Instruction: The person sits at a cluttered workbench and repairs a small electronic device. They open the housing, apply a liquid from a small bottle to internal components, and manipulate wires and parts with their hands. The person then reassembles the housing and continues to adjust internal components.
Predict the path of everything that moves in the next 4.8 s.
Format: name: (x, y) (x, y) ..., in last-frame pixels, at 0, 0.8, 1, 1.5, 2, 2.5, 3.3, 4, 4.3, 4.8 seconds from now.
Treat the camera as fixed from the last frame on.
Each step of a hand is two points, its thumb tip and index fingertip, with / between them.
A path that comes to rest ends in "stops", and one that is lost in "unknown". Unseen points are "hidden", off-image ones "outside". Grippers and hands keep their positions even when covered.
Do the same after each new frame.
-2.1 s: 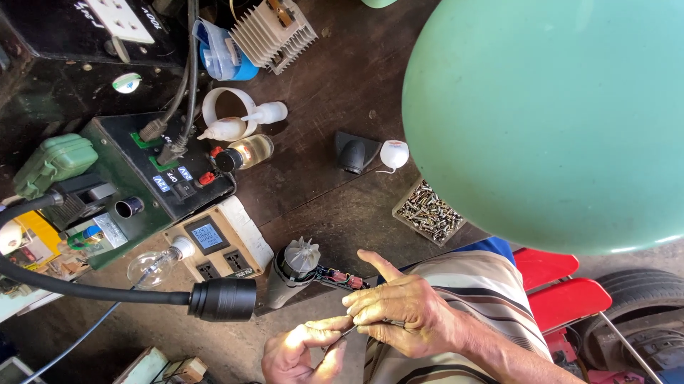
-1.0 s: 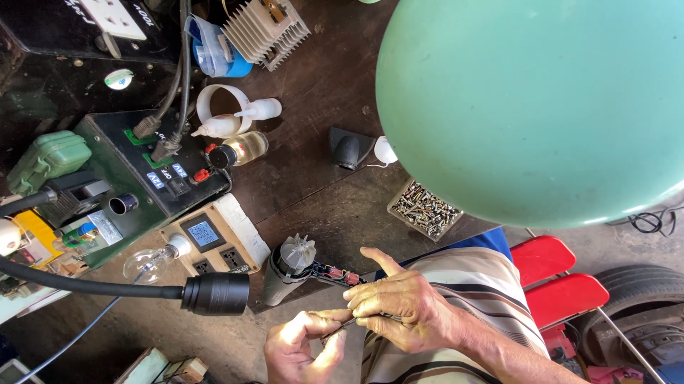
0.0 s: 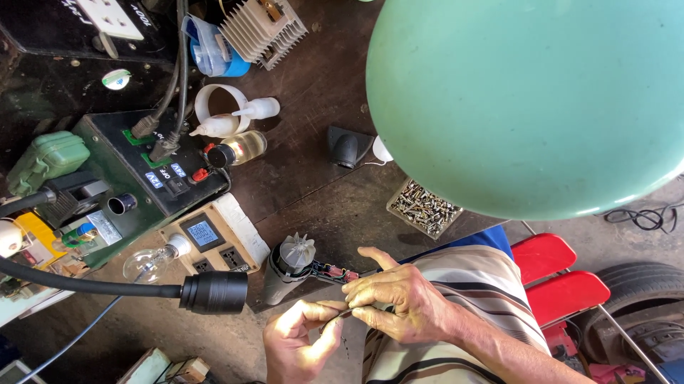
chrome trim ring with long thin strip: (344, 314) (346, 311) (346, 310) (343, 293) stops
left hand: (341, 321)/(339, 316) (341, 319)/(340, 316) (341, 318)/(341, 316) (339, 297)/(334, 302) (340, 296)/(337, 300) stops
right hand: (351, 312)/(351, 310) (352, 307)/(355, 309) (353, 308)/(355, 310) (350, 292)/(349, 298) (354, 292)/(350, 295) (358, 291)/(353, 297) stops

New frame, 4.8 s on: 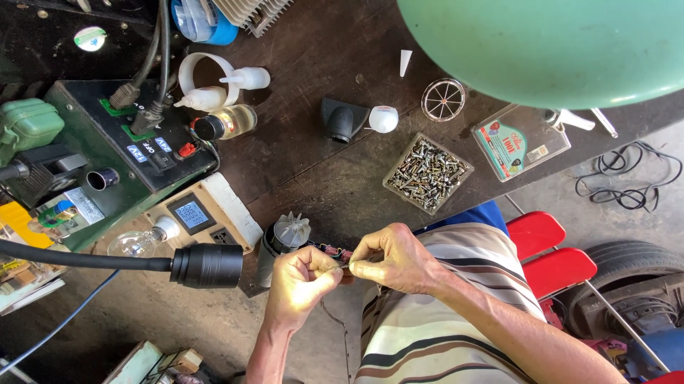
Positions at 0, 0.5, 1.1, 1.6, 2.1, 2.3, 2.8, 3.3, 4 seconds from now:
chrome trim ring with long thin strip: (344, 268) (339, 261) (278, 224) (254, 285) (258, 290) (262, 285) (338, 211) (337, 189) (343, 194)
left hand: (340, 272)/(336, 275) (334, 264)/(333, 268) (271, 226)/(277, 223) (240, 270)/(223, 265) (238, 276)/(225, 278) (239, 274)/(229, 270) (327, 191)/(319, 193) (332, 185)/(325, 182) (319, 211)/(303, 203)
right hand: (357, 267)/(351, 274) (355, 250)/(351, 258) (372, 236)/(371, 252) (353, 255)/(354, 259) (357, 248)/(360, 247) (354, 278)/(362, 254) (421, 233)/(428, 236) (582, 169)/(582, 169) (585, 185)/(581, 185)

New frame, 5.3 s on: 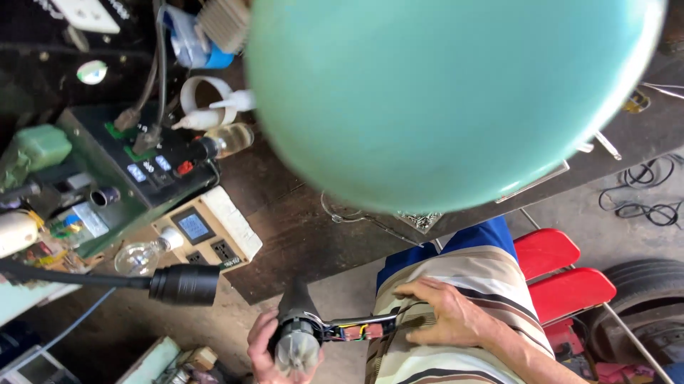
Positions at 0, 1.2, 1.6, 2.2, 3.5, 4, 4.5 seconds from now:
opened grey hair dryer body with fan: (306, 333) (470, 293) (461, 271) (483, 288) (479, 277) stops
chrome trim ring with long thin strip: (344, 217) (344, 217) (344, 217) (344, 217) (346, 217) (355, 224) (359, 255)
left hand: (323, 339)/(273, 321) (440, 296)/(441, 296) (450, 266)/(443, 260) (491, 284)/(454, 284) (337, 230)/(326, 225) (351, 234)/(344, 227) (351, 265)/(347, 261)
right hand: (411, 339)/(395, 292) (585, 278)/(527, 281) (564, 277)/(512, 271) (529, 251)/(522, 240) unknown

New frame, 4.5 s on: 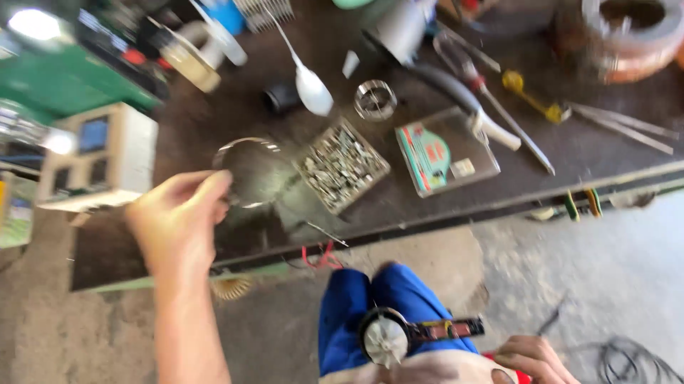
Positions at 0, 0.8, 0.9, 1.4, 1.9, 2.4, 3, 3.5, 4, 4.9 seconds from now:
opened grey hair dryer body with fan: (393, 336) (393, 336) (393, 336) (393, 336) (393, 336) (393, 336) (393, 321) (392, 308) (386, 312) (382, 306)
chrome trim ring with long thin strip: (244, 198) (368, 376) (367, 373) (376, 375) (376, 376) (383, 373) (376, 343) (384, 314) (387, 319) (392, 316)
left hand: (222, 175)/(221, 174) (356, 360)/(357, 358) (358, 361)/(359, 360) (370, 371)/(365, 365) (370, 370)/(363, 362) (371, 371)/(360, 357) (389, 353)/(353, 299) (400, 330)/(368, 292) (402, 328)/(367, 296) (402, 335)/(361, 289)
right hand: (495, 371)/(495, 355) outside/(470, 363) outside/(470, 361) (484, 367)/(491, 351) (481, 359)/(486, 348) (475, 355)/(480, 350) (466, 325)/(477, 317) (458, 320)/(463, 322) (402, 331)/(399, 331) (398, 325)/(401, 322)

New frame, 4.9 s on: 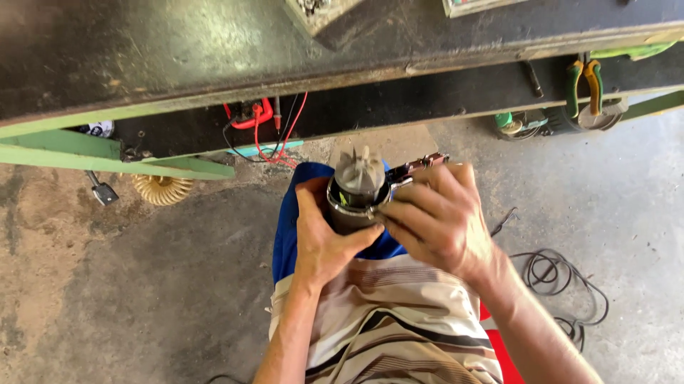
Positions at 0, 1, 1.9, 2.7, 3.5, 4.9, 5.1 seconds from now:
opened grey hair dryer body with fan: (361, 192) (357, 272) (369, 234) (361, 238) (385, 247) (388, 269) (384, 286)
chrome trim ring with long thin strip: (363, 213) (375, 273) (368, 239) (361, 246) (391, 270) (394, 253) (384, 277)
left hand: (379, 231)/(329, 180) (370, 296)/(353, 240) (378, 224)/(373, 226) (376, 226)/(371, 209) (396, 242)/(392, 223) (361, 328)/(360, 231) (367, 324)/(366, 245)
right hand: (381, 215)/(385, 212) (375, 301)/(374, 254) (371, 271)/(369, 223) (365, 279)/(363, 229) (413, 227)/(407, 214) (419, 309)/(420, 222) (408, 329)/(421, 223)

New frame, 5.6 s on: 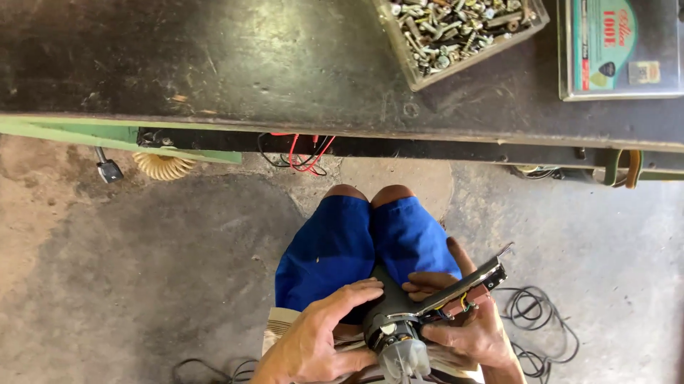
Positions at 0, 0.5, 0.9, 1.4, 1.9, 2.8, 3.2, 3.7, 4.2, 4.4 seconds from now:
opened grey hair dryer body with fan: (402, 323) (400, 302) (405, 300) (404, 301) (402, 306) (398, 309) (400, 310) (403, 305) (415, 277) (416, 278)
chrome trim ring with long thin strip: (398, 318) (383, 300) (387, 297) (388, 298) (389, 302) (380, 310) (377, 300) (384, 295) (388, 258) (388, 258)
left hand: (374, 362)/(383, 289) (378, 330)/(371, 319) (386, 327)/(373, 329) (379, 324)/(373, 327) (375, 335)/(373, 321) (373, 331)/(367, 322) (372, 325)/(366, 322) (375, 319)/(381, 293) (374, 286)/(384, 254) (397, 334)/(374, 260)
right hand: (421, 330)/(416, 288) (420, 294)/(432, 230) (422, 291)/(436, 232) (422, 295)/(438, 236) (418, 301)/(438, 247) (418, 303)/(437, 250) (420, 304)/(439, 251) (420, 302)/(438, 249) (427, 270)/(426, 237) (430, 272)/(428, 239)

